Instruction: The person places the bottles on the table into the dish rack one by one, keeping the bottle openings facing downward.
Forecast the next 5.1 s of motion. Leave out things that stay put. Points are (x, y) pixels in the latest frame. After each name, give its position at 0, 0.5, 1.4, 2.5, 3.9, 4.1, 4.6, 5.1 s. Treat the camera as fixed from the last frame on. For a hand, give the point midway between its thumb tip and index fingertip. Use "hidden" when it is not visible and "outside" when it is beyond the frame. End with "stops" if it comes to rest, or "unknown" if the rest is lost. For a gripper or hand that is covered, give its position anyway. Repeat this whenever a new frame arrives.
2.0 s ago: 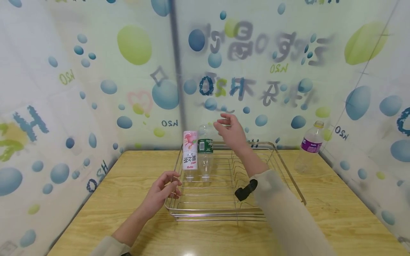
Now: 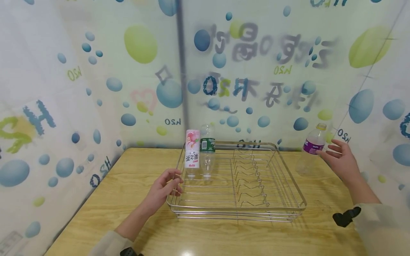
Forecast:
clear plastic bottle with purple label: (311, 151) (312, 150) (312, 148) (285, 146) (249, 170) (249, 171) (240, 170) (232, 167)
left hand: (176, 177) (176, 177) (176, 176) (176, 176) (230, 164) (231, 164) (213, 168) (203, 166)
right hand: (323, 145) (315, 141) (313, 137) (280, 134) (234, 168) (234, 169) (244, 169) (252, 167)

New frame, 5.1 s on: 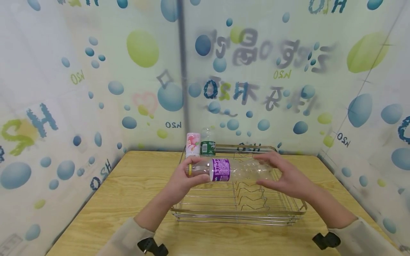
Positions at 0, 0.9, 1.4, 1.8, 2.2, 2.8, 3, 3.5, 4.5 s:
clear plastic bottle with purple label: (233, 170) (232, 169) (234, 164) (233, 163) (229, 158) (231, 158) (231, 158) (232, 159) (235, 159)
left hand: (204, 169) (220, 173) (223, 172) (222, 172) (222, 167) (225, 166) (224, 166) (215, 165) (175, 177)
right hand: (252, 170) (251, 164) (243, 148) (242, 139) (235, 151) (229, 156) (228, 156) (230, 156) (233, 155)

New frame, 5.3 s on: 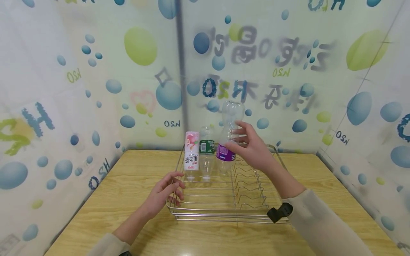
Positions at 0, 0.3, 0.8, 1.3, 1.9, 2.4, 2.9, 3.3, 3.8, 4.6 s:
clear plastic bottle with purple label: (229, 138) (224, 128) (220, 125) (221, 128) (222, 139) (222, 148) (222, 148) (222, 148) (222, 148) hidden
right hand: (227, 132) (222, 123) (218, 120) (219, 123) (220, 134) (219, 141) stops

